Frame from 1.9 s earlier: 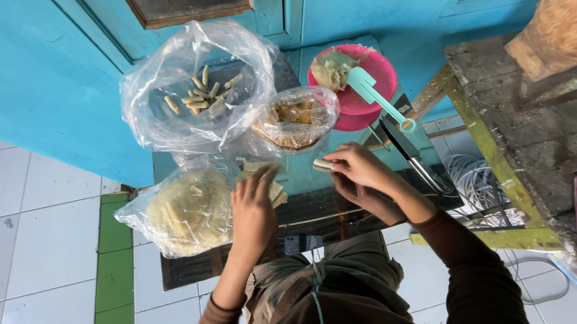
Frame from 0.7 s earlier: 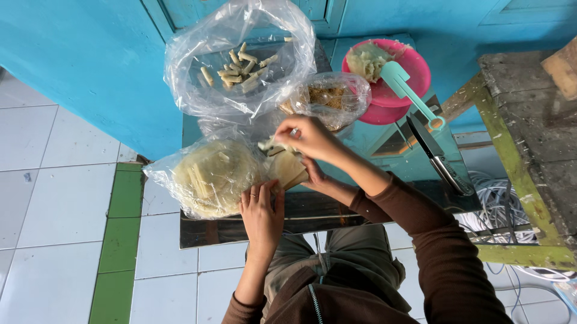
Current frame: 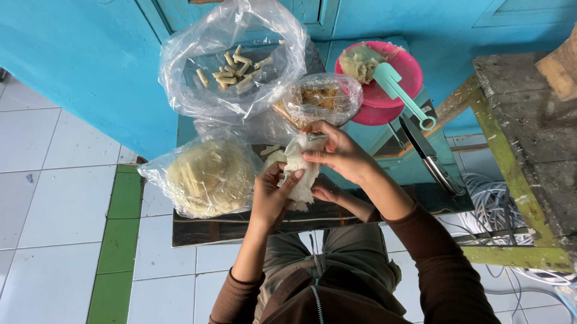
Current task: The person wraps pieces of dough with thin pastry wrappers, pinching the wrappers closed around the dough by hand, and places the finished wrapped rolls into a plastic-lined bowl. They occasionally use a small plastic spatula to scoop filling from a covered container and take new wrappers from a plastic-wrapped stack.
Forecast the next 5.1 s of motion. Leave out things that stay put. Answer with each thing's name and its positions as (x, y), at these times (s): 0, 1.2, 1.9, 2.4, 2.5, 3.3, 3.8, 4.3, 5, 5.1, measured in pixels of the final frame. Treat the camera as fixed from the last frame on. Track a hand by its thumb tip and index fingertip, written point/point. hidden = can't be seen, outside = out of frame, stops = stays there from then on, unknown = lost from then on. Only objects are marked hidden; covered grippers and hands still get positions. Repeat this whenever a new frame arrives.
thin pastry wrapper: (301, 169) (337, 201) (336, 202) (338, 200) (336, 198) (327, 209) (340, 198) (338, 189) (347, 174) (348, 174)
thin pastry wrapper: hidden hidden hidden hidden hidden (362, 190) (412, 176) stops
left hand: (299, 173)/(300, 170) (324, 200)/(316, 193) (335, 195)/(334, 187) (336, 192)/(341, 190) (333, 189)/(336, 188) (335, 197)/(335, 197) (341, 200)/(345, 173) (325, 180)/(323, 162) (330, 180)/(319, 166) (332, 179)/(320, 167)
right hand: (310, 152)/(304, 137) (347, 193)/(352, 185) (342, 188)/(343, 186) (357, 182)/(355, 183) (359, 181)/(355, 182) (381, 165)/(380, 164) (365, 181)/(371, 155) (352, 189)/(355, 179) (369, 145)/(366, 136) (379, 121)/(374, 111)

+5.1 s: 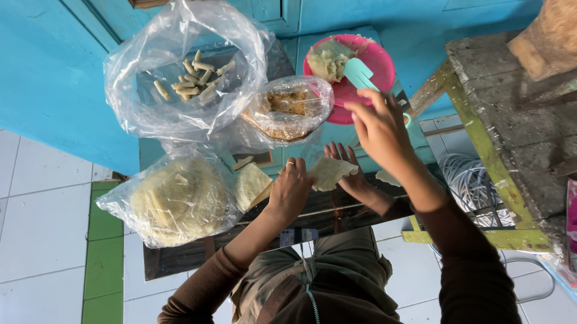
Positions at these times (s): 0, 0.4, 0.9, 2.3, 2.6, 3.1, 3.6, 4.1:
mint green plastic spatula: (373, 89) (370, 89) (376, 90) (377, 155) (365, 159) (365, 156) (372, 156) (373, 78)
right hand: (356, 118)/(349, 108) (367, 95)/(373, 78) (377, 98)/(376, 82) (383, 157)/(377, 148) (366, 159)/(361, 151) (372, 156)/(366, 147) (382, 153)/(375, 146) (352, 67)/(352, 58)

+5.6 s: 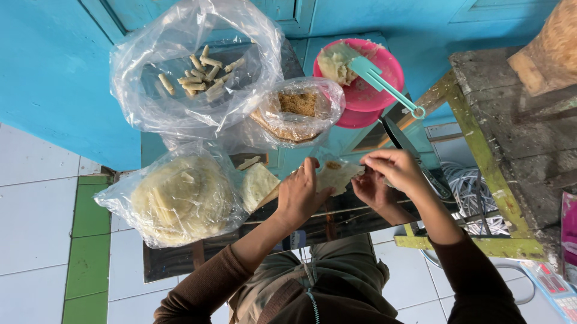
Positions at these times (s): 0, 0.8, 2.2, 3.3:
left hand: (334, 190)/(315, 165) (328, 194)/(317, 168) (323, 195)/(325, 186) (323, 196)/(333, 183)
right hand: (367, 161)/(362, 160) (370, 156)/(367, 148) (337, 187)/(336, 174) (347, 187)/(340, 178)

